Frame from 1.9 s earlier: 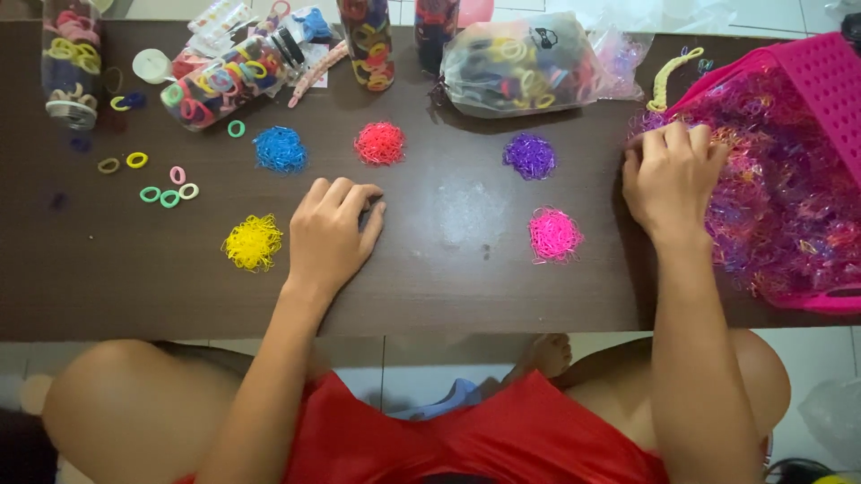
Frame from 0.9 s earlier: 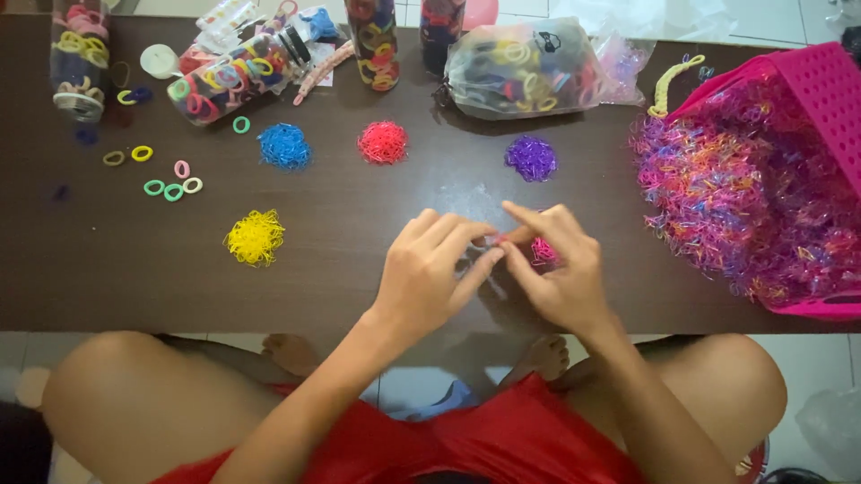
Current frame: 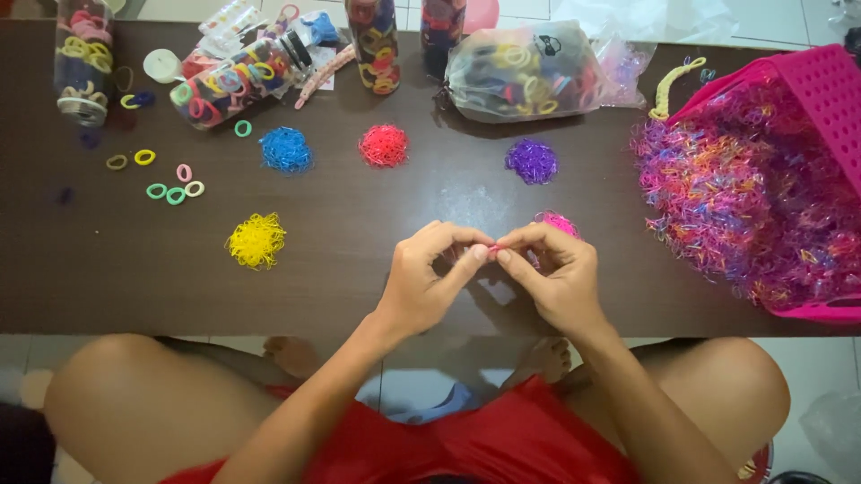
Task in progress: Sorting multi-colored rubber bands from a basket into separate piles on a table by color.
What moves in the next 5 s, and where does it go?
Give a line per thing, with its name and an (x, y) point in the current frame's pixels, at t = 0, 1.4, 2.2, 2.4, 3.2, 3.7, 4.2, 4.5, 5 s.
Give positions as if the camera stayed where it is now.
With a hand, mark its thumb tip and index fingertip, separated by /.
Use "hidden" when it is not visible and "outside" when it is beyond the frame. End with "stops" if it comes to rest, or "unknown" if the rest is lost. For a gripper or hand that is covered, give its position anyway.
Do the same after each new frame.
small red rubber band: (492, 250) (439, 226) stops
small pink rubber band: hidden hidden hidden hidden hidden hidden hidden (639, 165) (610, 177)
left hand: (485, 248)/(488, 249) (373, 159)/(371, 150) (394, 177)/(395, 167) stops
right hand: (493, 256)/(495, 247) (638, 177)/(638, 161) (591, 172)/(600, 165) (563, 154)/(564, 155) (671, 188)/(665, 173) (658, 178)/(664, 163) (662, 168)/(660, 160) (643, 173)/(646, 161) (616, 185)/(621, 167)

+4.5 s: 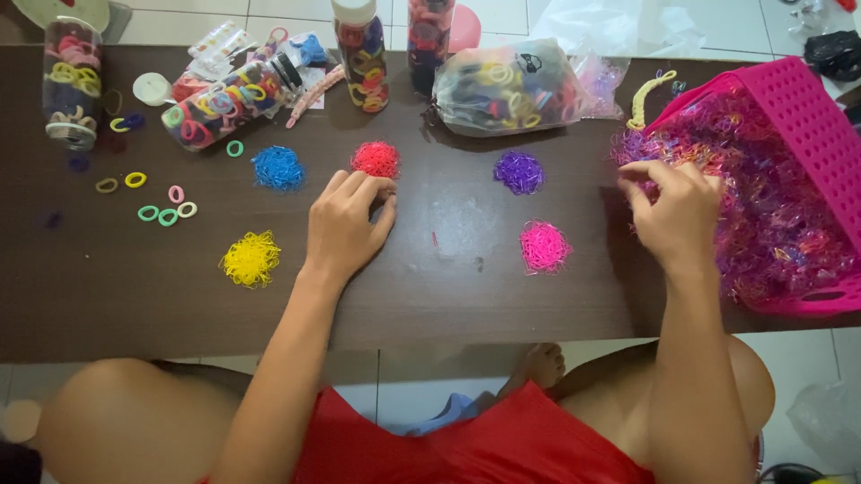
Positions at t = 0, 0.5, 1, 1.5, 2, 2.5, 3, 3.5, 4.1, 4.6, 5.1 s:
small pink rubber band: (620, 175) (593, 186) (565, 215) hidden hidden hidden hidden hidden hidden hidden hidden
left hand: (387, 198)/(391, 188) (387, 197)/(391, 187) (388, 199)/(393, 190) (387, 199)/(390, 191) (387, 201)/(390, 191) (388, 201)/(392, 192) (391, 201)/(393, 191) (388, 201)/(391, 190) (388, 200)/(392, 191) (387, 201)/(391, 191) (489, 253)/(489, 243)
right hand: (624, 182)/(626, 171) (599, 194)/(604, 176) (570, 215)/(577, 213) (674, 181)/(669, 170) (658, 184)/(658, 173) (655, 180)/(659, 176) (649, 171)/(647, 168) (651, 182)/(653, 179) (642, 185)/(651, 173) (651, 179)/(650, 178) (516, 252)/(517, 244)

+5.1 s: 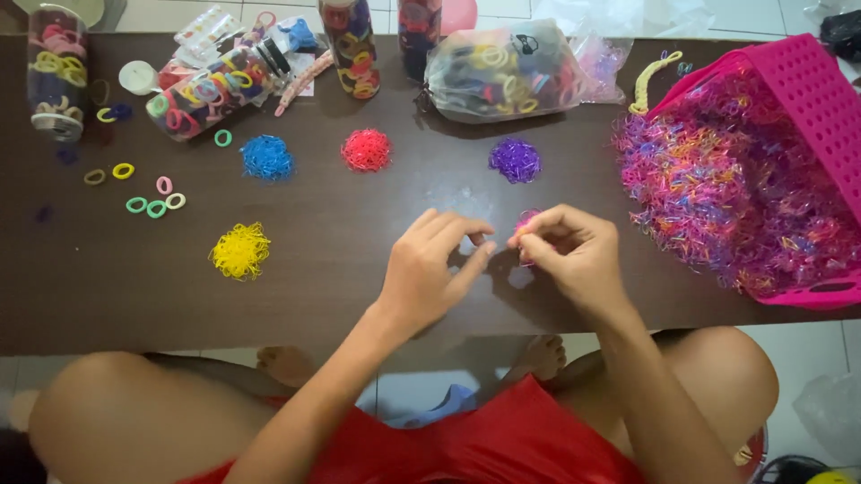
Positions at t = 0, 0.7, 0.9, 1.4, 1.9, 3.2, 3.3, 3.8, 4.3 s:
small yellow rubber band: (513, 242) (413, 208) hidden hidden hidden hidden hidden hidden hidden
left hand: (491, 244)/(490, 233) (399, 208)/(402, 211) (275, 221)/(263, 218) (262, 230)/(247, 214) (407, 215)/(405, 205) stops
right hand: (520, 242)/(521, 234) (531, 231)/(530, 222) (616, 180)/(615, 167) (692, 168)/(686, 151) (671, 154)/(664, 135) (673, 148)/(670, 144) (673, 149)/(671, 146) (691, 158)/(691, 154) (693, 150)/(687, 145)

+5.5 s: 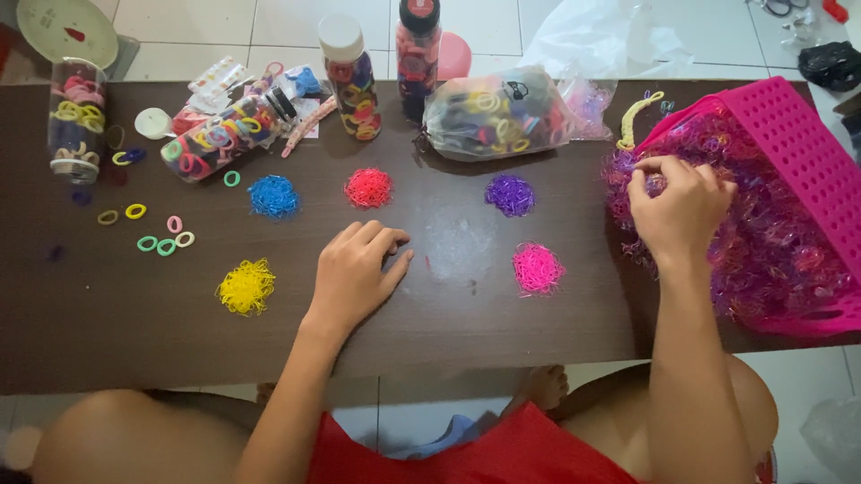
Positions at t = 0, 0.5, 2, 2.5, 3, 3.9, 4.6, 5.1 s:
small blue rubber band: hidden hidden (478, 260) (307, 189) hidden hidden hidden hidden
left hand: (405, 250)/(402, 240) (411, 251)/(408, 241) (443, 257)/(444, 241) (303, 201)/(297, 194) (372, 221)/(371, 209) (414, 245)/(414, 236) stops
right hand: (645, 171)/(642, 167) (613, 191)/(616, 184) (492, 251)/(491, 253) (546, 208)/(552, 204) (644, 193)/(639, 188) (609, 191)/(618, 184) (643, 187)/(649, 187) (654, 217)/(648, 205)

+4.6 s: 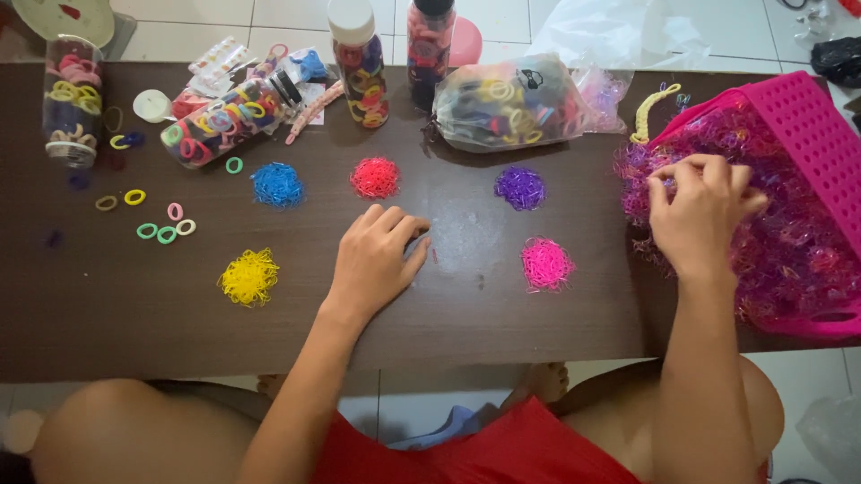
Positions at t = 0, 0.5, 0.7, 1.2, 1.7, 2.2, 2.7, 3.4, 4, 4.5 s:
small purple rubber band: hidden hidden hidden hidden hidden (594, 193) (539, 182) hidden hidden hidden
right hand: (656, 181)/(662, 180) (667, 212)/(662, 199) (659, 225)/(655, 211) (624, 195)/(633, 189) (621, 189)/(626, 183) (599, 200)/(600, 190) (547, 189)/(542, 179) (666, 224)/(659, 212) (639, 211)/(644, 203) (641, 198)/(649, 192)

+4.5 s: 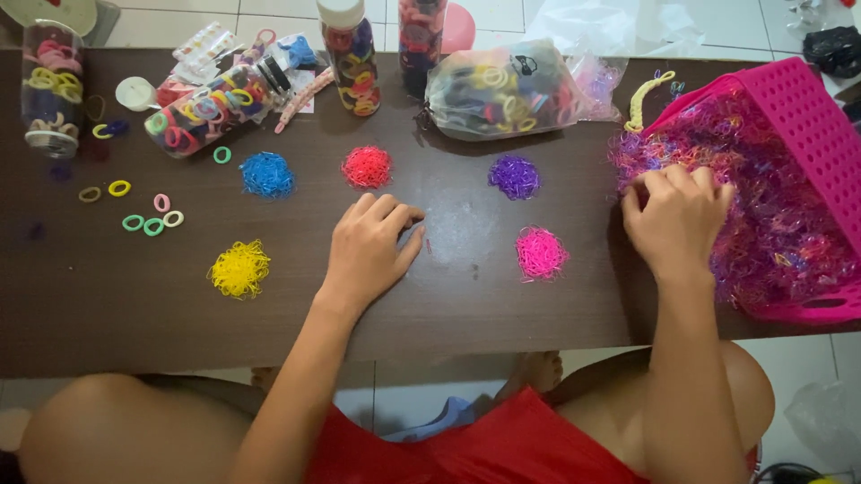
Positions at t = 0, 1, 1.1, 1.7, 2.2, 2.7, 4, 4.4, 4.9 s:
small pink rubber band: hidden hidden hidden (613, 182) (605, 184) (605, 189) (554, 224) hidden hidden
right hand: (636, 186)/(644, 180) (638, 185)/(642, 178) (641, 187)/(641, 179) (620, 189)/(623, 177) (610, 187)/(618, 178) (612, 195)/(622, 178) (573, 230)/(556, 223) (498, 287)/(513, 226) (548, 224)/(550, 208)

